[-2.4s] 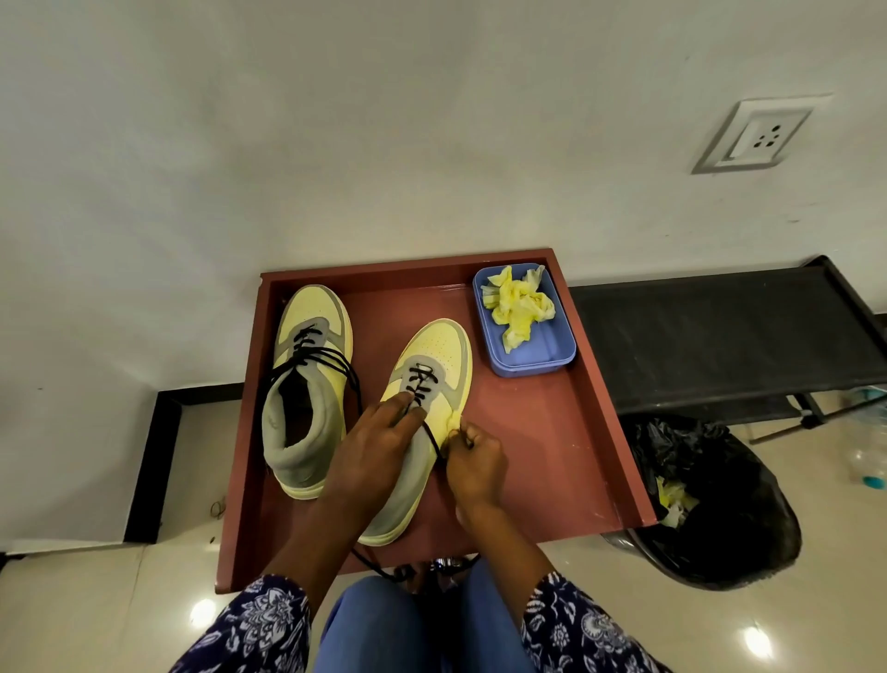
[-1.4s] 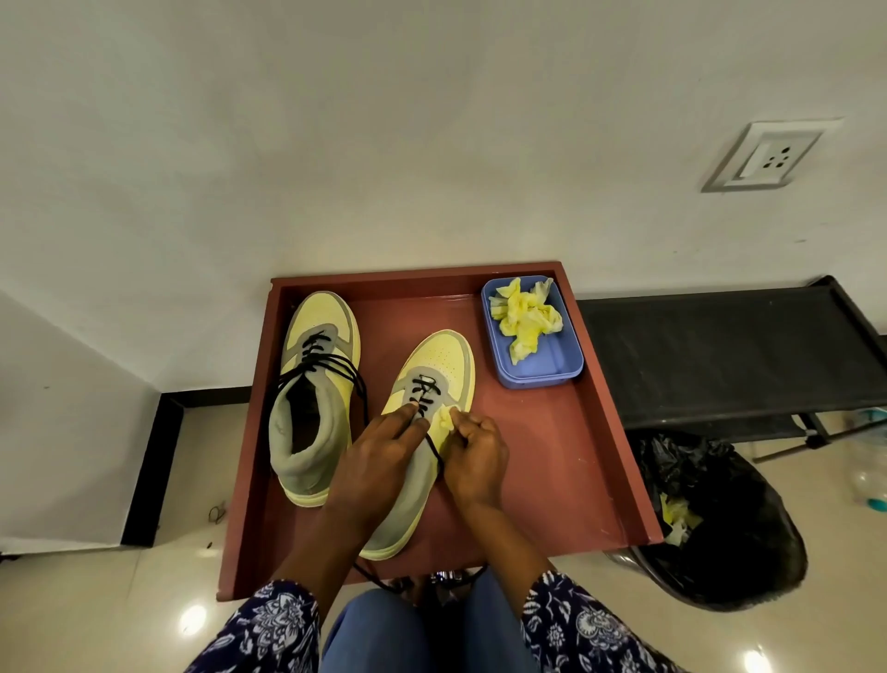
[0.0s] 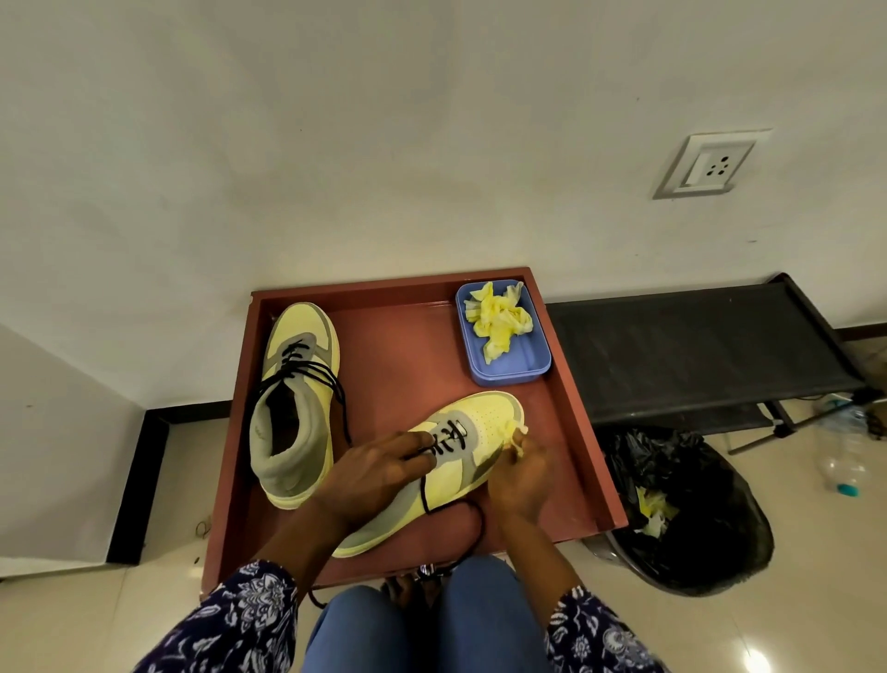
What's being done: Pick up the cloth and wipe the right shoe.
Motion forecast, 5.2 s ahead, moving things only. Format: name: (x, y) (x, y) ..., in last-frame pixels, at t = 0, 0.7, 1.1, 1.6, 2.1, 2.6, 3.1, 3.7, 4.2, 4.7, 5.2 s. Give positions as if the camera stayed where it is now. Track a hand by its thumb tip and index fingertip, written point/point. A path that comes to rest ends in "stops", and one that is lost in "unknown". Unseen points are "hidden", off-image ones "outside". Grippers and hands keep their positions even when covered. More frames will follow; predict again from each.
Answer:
small yellow cloth: (511, 436) (522, 413) (467, 470) (514, 400) (485, 412) (506, 412) (465, 402) (505, 404) (449, 412) (472, 407) (442, 423)
right hand: (511, 448)/(515, 433) (524, 422)/(523, 410) (469, 484)/(477, 468) (526, 402)/(524, 395) (497, 432)/(483, 408) (513, 423)/(505, 407) (476, 411)/(468, 395) (516, 412)/(507, 408) (459, 401)/(460, 398) (493, 402)/(480, 402) (472, 420)/(443, 418)

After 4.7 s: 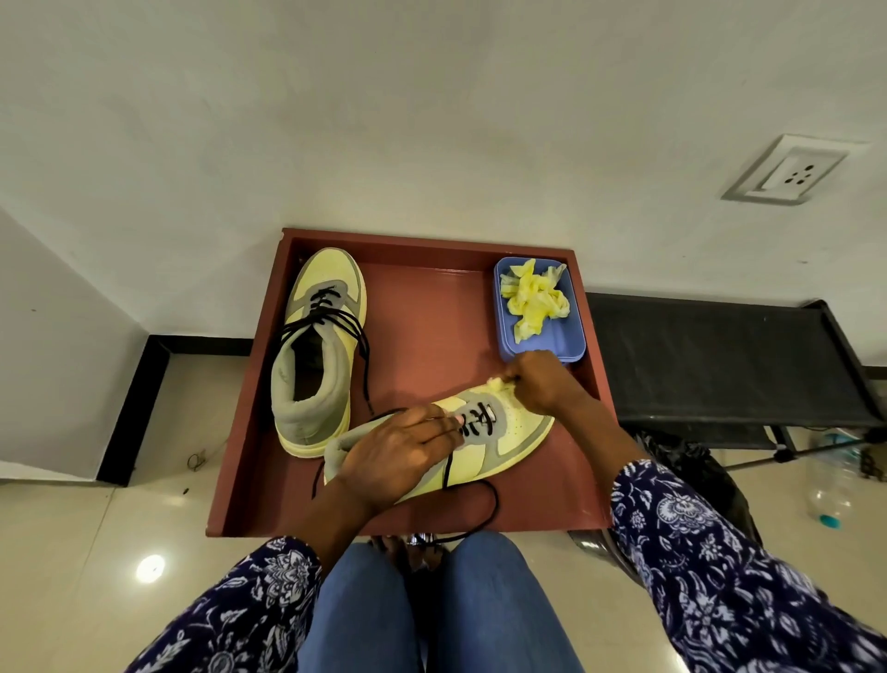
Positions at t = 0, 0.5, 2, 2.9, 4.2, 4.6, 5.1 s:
yellow and grey sneaker: (438, 440) (438, 444) (435, 446) (464, 433) (445, 400) stops
small yellow cloth: (498, 383) (468, 395) (510, 390) (556, 432) (438, 493) (467, 483) (475, 406)
left hand: (442, 443)/(462, 435) (437, 443)/(457, 435) (442, 450)/(440, 440) (462, 430)/(464, 419) (465, 399)/(428, 337) (454, 392)/(425, 334) (453, 393)/(430, 333)
right hand: (522, 382)/(505, 380) (500, 396)/(469, 390) (532, 408)/(507, 387) (572, 448)/(557, 425) (454, 501)/(437, 480) (480, 487)/(462, 487) (487, 414)/(471, 403)

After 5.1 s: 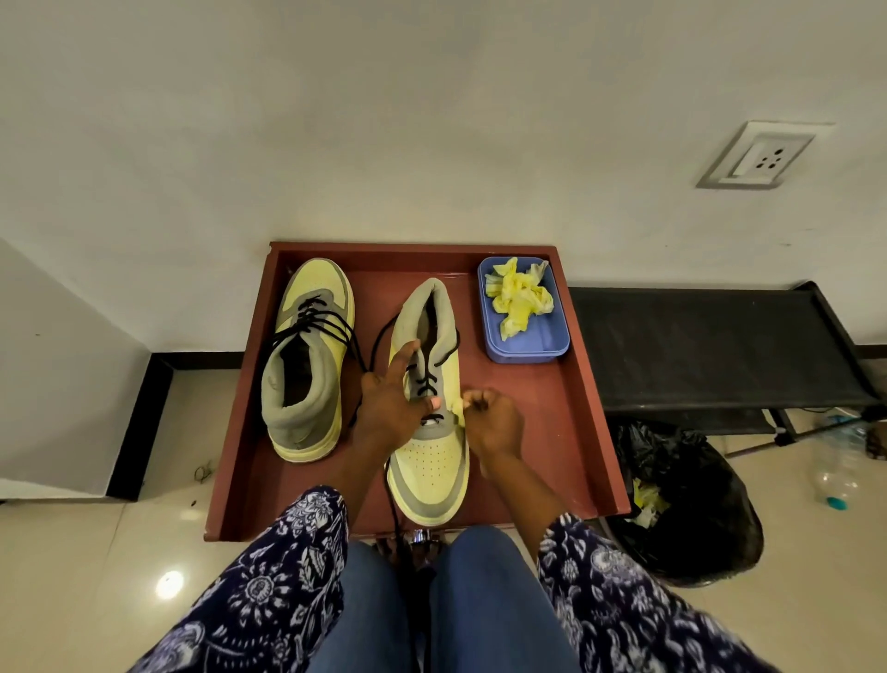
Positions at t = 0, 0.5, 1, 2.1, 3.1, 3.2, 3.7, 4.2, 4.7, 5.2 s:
yellow and grey sneaker: (427, 398) (426, 396) (427, 396) (422, 389) (409, 395) (407, 393) (404, 394) (408, 399) (411, 397) (400, 401)
small yellow cloth: (462, 404) (461, 437) (456, 478) (450, 394) (433, 387) (438, 348) (434, 361) (413, 357) (431, 411) (467, 432)
left hand: (438, 392)/(413, 335) (437, 390)/(410, 336) (435, 391)/(410, 337) (423, 389)/(396, 334) (398, 391)/(373, 339) (397, 390)/(375, 341) (393, 389)/(376, 343) (407, 391)/(380, 337) (401, 388)/(379, 338) (383, 372)/(384, 333)
right hand: (474, 411)/(458, 401) (467, 451)/(455, 438) (469, 484)/(461, 469) (457, 403)/(452, 389) (446, 383)/(435, 367) (452, 352)/(442, 339) (447, 373)/(429, 355) (431, 369)/(415, 349) (459, 413)/(435, 398) (483, 435)/(467, 421)

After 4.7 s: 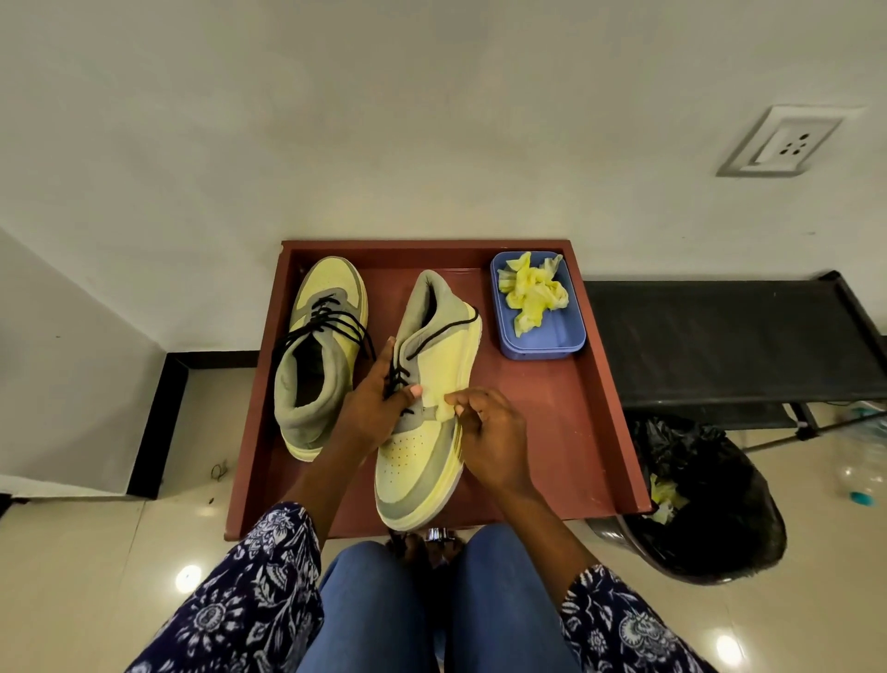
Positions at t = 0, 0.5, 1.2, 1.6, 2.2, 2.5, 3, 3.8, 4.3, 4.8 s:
yellow and grey sneaker: (425, 395) (415, 400) (426, 427) (425, 429) (427, 421) (425, 419) (424, 420) (421, 419) (424, 421) (430, 438)
small yellow cloth: (446, 409) (483, 430) (532, 396) (514, 380) (508, 372) (449, 398) (499, 372) (502, 371) (481, 386) (524, 397)
left hand: (416, 387)/(392, 337) (397, 371)/(397, 332) (408, 411)/(410, 359) (411, 413)/(414, 360) (450, 397)/(433, 356) (438, 391)/(433, 358) (435, 395)/(432, 360) (437, 393)/(432, 360) (433, 399)/(436, 363) (430, 421)/(444, 391)
right hand: (474, 411)/(450, 396) (499, 433)/(482, 419) (537, 397)/(534, 383) (508, 395)/(507, 384) (503, 379)/(505, 370) (451, 404)/(451, 398) (499, 374)/(503, 370) (492, 387)/(498, 373) (484, 399)/(486, 382) (522, 401)/(525, 386)

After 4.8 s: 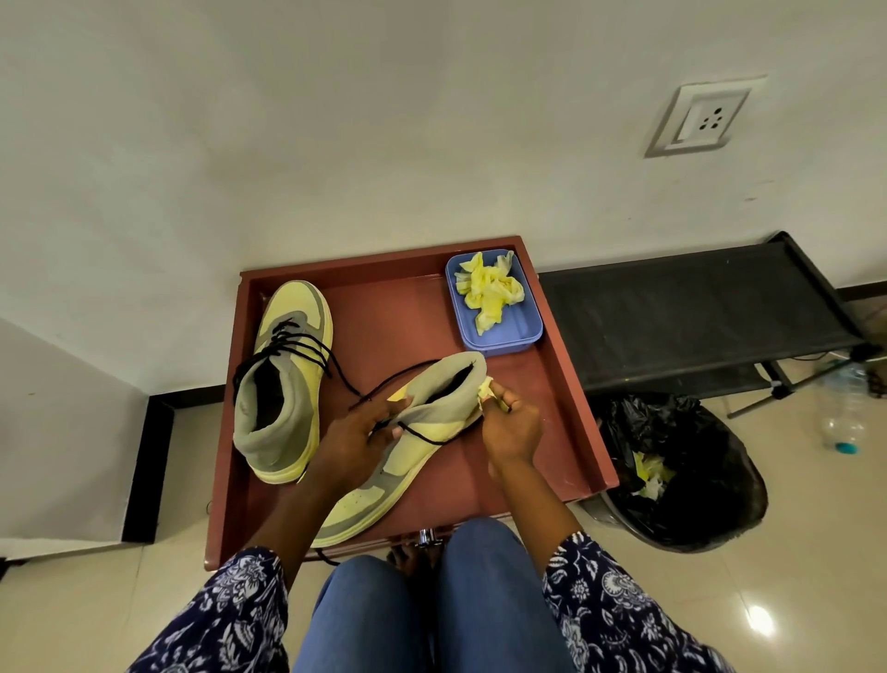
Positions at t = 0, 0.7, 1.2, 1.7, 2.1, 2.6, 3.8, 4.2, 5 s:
yellow and grey sneaker: (398, 444) (403, 453) (402, 453) (402, 452) (399, 452) (397, 451) (395, 451) (397, 451) (419, 455)
small yellow cloth: (488, 393) (495, 395) (471, 417) (497, 390) (479, 409) (497, 394) (481, 400) (471, 422) (538, 426)
left hand: (396, 428)/(408, 397) (401, 441)/(437, 409) (397, 442)/(433, 414) (400, 439)/(433, 415) (393, 444)/(430, 418) (398, 442)/(431, 423) (396, 442)/(430, 418) (397, 438)/(425, 419) (412, 454)/(450, 437)
right hand: (486, 397)/(488, 382) (492, 403)/(498, 389) (475, 430)/(474, 414) (496, 392)/(496, 380) (484, 416)/(483, 404) (497, 406)/(486, 402) (483, 406)/(485, 387) (481, 427)/(478, 412) (539, 425)/(533, 415)

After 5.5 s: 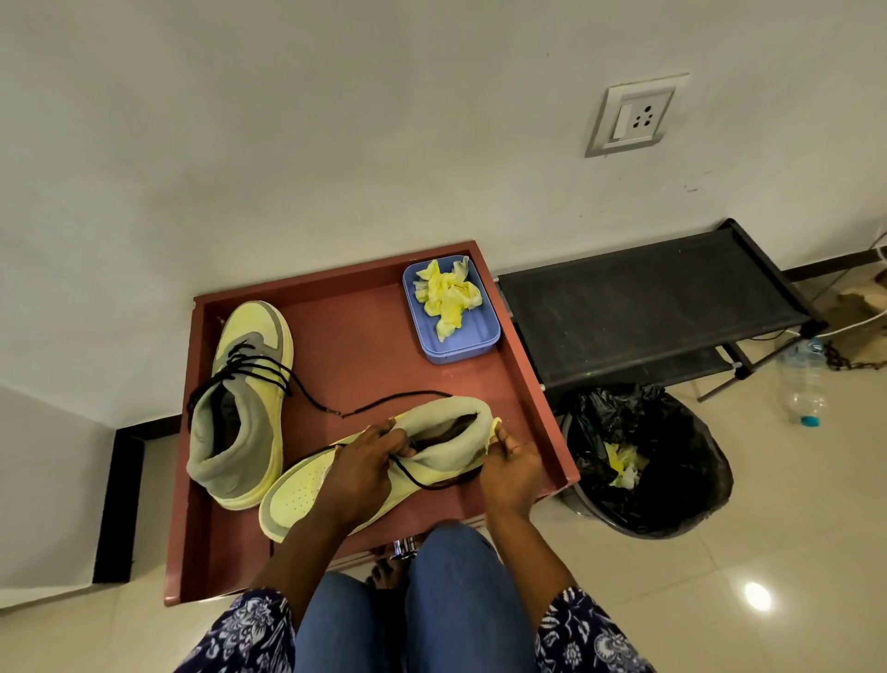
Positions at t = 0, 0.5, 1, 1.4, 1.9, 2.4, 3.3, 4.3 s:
yellow and grey sneaker: (378, 466) (377, 466) (377, 469) (394, 467) (395, 415) (393, 404) stops
small yellow cloth: (495, 432) (498, 422) (501, 423) (516, 420) (502, 450) (486, 451) (478, 428) (465, 470)
left hand: (376, 465)/(408, 446) (376, 464)/(407, 448) (386, 466)/(409, 446) (412, 459)/(426, 454) (390, 412)/(403, 410) (450, 449)/(443, 426) (442, 444)/(441, 443) (438, 449)/(443, 443)
right hand: (496, 438)/(496, 426) (494, 426)/(483, 407) (501, 432)/(481, 412) (513, 428)/(499, 407) (493, 455)/(482, 437) (477, 457)/(471, 437) (490, 437)/(474, 422) (462, 466)/(466, 459)

